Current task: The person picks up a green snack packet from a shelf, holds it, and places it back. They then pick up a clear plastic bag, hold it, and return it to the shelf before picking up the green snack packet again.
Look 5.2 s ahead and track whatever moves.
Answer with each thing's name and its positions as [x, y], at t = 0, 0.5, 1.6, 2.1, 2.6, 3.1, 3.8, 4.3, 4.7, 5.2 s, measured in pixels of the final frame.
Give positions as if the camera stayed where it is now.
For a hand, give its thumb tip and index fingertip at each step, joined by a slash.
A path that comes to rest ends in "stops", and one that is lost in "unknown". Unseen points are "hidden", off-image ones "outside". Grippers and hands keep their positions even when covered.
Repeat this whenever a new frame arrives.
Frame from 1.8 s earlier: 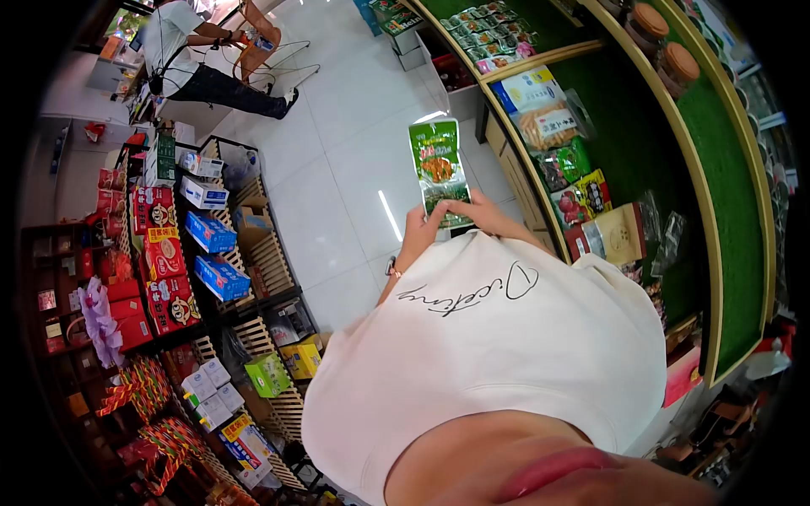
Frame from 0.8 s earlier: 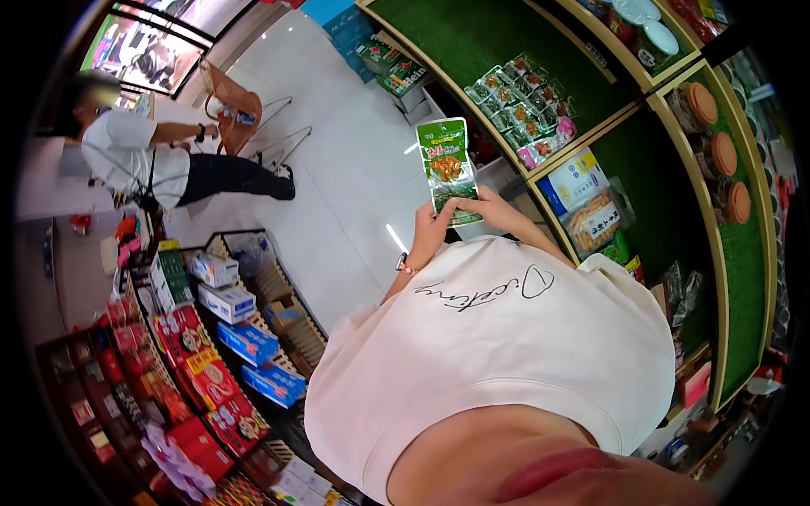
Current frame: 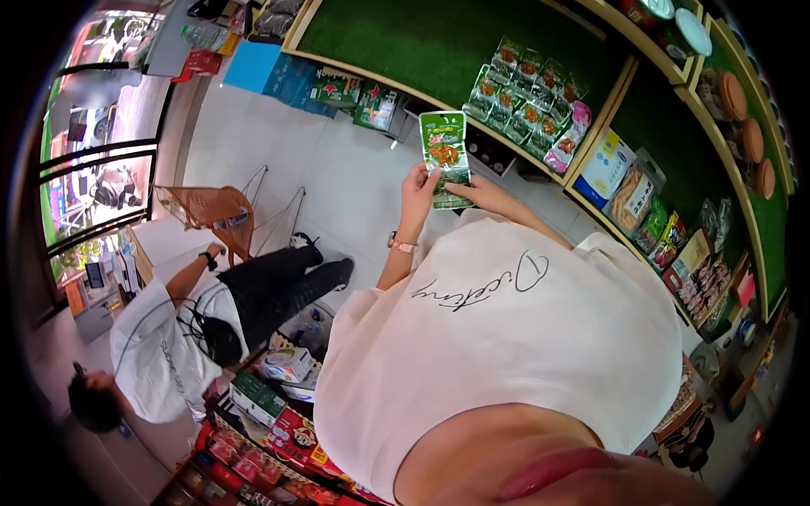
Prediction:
green snack packet: [447, 158] [452, 80] [464, 79] [464, 81] [464, 81] [464, 81] hidden hidden hidden hidden
left hand: [437, 174]/[436, 168] [445, 88]/[441, 90] [451, 83]/[442, 85] [420, 86]/[419, 89] [456, 114]/[453, 115] [527, 211]/[523, 211] [599, 242]/[596, 239] [645, 299]/[641, 297] [662, 300]/[658, 299] [692, 342]/[687, 343]
right hand: [450, 189]/[446, 190] [460, 106]/[466, 111] [462, 106]/[466, 109] [464, 208]/[463, 211] [446, 247]/[444, 246] [480, 306]/[478, 304] [526, 342]/[521, 339] [589, 358]/[586, 355] [569, 363]/[567, 361] [658, 383]/[657, 379]

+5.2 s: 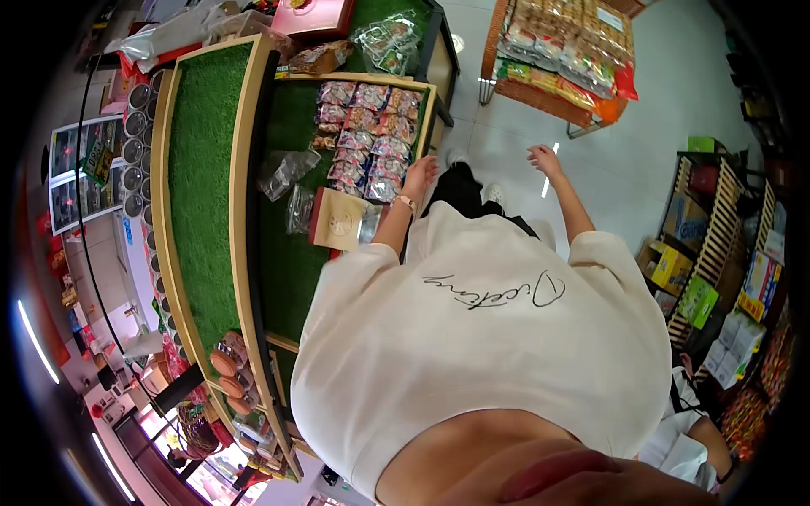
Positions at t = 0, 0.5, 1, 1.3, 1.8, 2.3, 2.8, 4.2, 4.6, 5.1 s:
green snack packet: hidden hidden [387, 50] [386, 59] [386, 51] [416, 170] [469, 359] [402, 454] [393, 468] [390, 489]
left hand: [428, 158]/[436, 158] [397, 76]/[407, 77] [401, 65]/[401, 68] [395, 70]/[398, 72] [426, 70]/[426, 68] [443, 154]/[439, 152] [483, 345]/[477, 331] [406, 449]/[408, 442] [396, 466]/[396, 460] [394, 486]/[396, 481]
right hand: [533, 149]/[529, 151] [430, 76]/[431, 83] [404, 40]/[407, 59] [407, 60]/[418, 64] [413, 48]/[423, 62] [449, 145]/[456, 148] [497, 334]/[495, 327] [411, 447]/[413, 441] [401, 464]/[402, 457] [391, 484]/[395, 478]

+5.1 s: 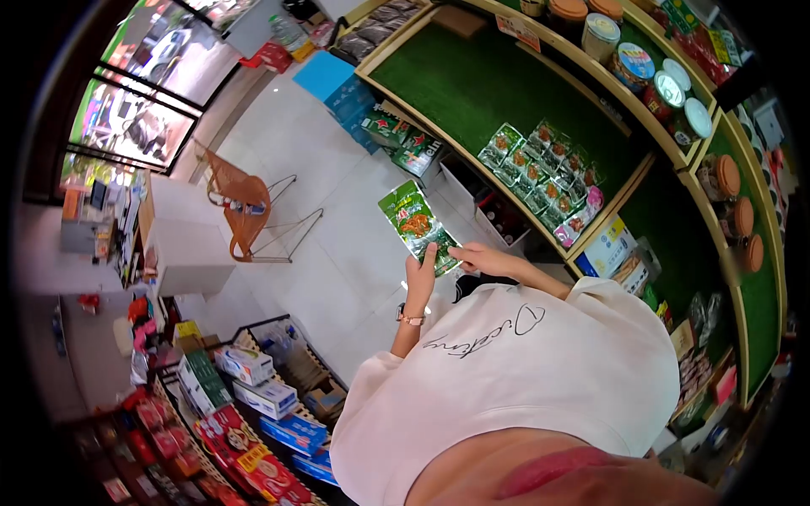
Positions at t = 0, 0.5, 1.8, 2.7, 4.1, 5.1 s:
green snack packet: [421, 228] [448, 146] [525, 121] [524, 121] hidden hidden
left hand: [432, 244]/[438, 250] [453, 162]/[456, 170] [508, 126]/[505, 125] [506, 132]/[503, 135] [590, 349]/[588, 345] [638, 413]/[634, 410]
right hand: [452, 252]/[465, 269] [466, 175]/[469, 193] [519, 138]/[522, 148] [451, 256]/[446, 258] [532, 415]/[534, 411] [585, 475]/[581, 473]

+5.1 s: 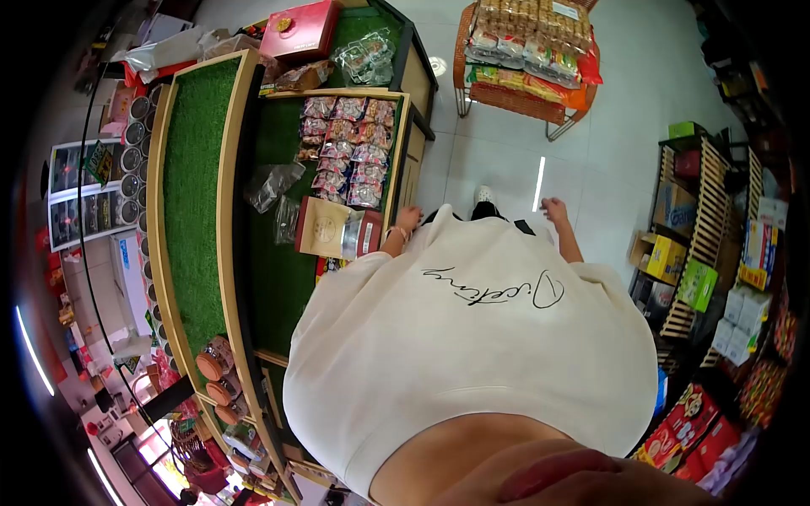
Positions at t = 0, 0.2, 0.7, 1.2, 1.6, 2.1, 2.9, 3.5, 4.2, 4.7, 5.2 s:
green snack packet: hidden hidden hidden hidden hidden [358, 63] [380, 98] [431, 292] [446, 378] [375, 448] [372, 467]
left hand: [420, 208]/[422, 212] [427, 168]/[429, 169] [377, 76]/[376, 77] [368, 72]/[352, 72] [353, 64]/[356, 67] [366, 72]/[366, 70] [407, 106]/[403, 107] [446, 284]/[449, 272] [454, 371]/[455, 360] [392, 441]/[390, 444] [393, 466]/[393, 467]
right hand: [543, 199]/[543, 204] [530, 152]/[530, 157] [404, 79]/[402, 84] [374, 72]/[372, 70] [378, 66]/[381, 58] [389, 49]/[389, 61] [394, 95]/[406, 103] [438, 280]/[449, 280] [447, 374]/[457, 367] [399, 481]/[393, 489] [398, 495]/[392, 501]

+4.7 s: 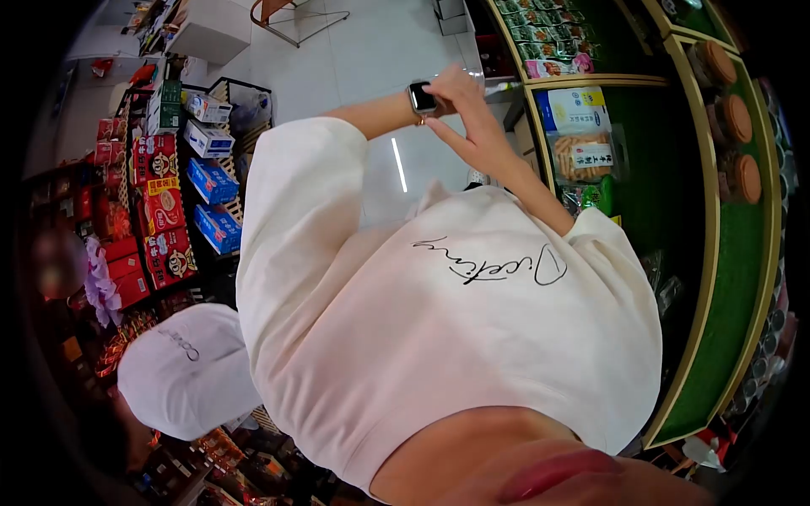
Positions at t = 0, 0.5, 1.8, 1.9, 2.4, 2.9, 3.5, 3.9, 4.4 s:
green snack packet: [499, 89] [470, 17] outside outside outside outside outside stops
left hand: [478, 110]/[477, 103] [438, 33]/[436, 29] outside outside outside outside outside outside outside
right hand: [440, 116]/[439, 87] [403, 24]/[402, 1] outside outside outside outside outside outside outside/[489, 4]

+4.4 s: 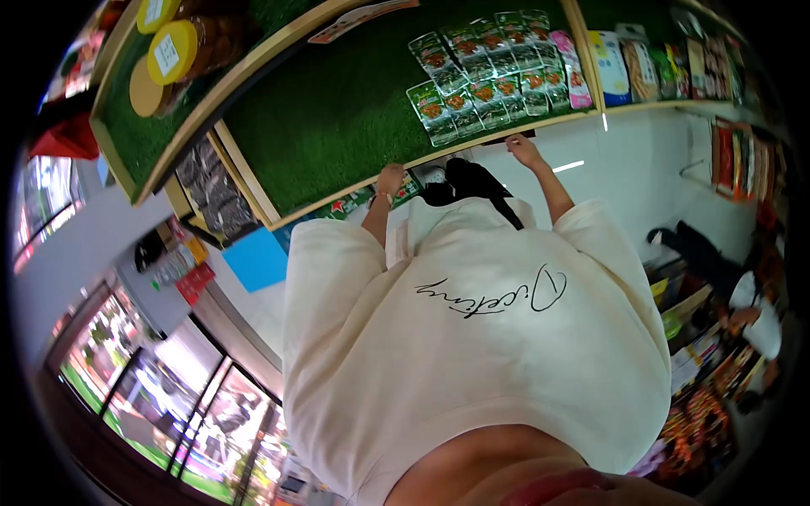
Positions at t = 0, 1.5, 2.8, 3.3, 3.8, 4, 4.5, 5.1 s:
left hand: [403, 166]/[404, 170] [600, 184]/[595, 181] [684, 134]/[679, 130] [715, 138]/[711, 135] [757, 160]/[756, 158] [756, 146]/[755, 145] [754, 120]/[753, 119] [753, 107]/[751, 106]
right hand: [506, 142]/[508, 142] [597, 263]/[593, 262] [688, 201]/[684, 201] [710, 202]/[706, 203] [769, 153]/[768, 148] [764, 137]/[761, 131] [763, 110]/[760, 103] unknown

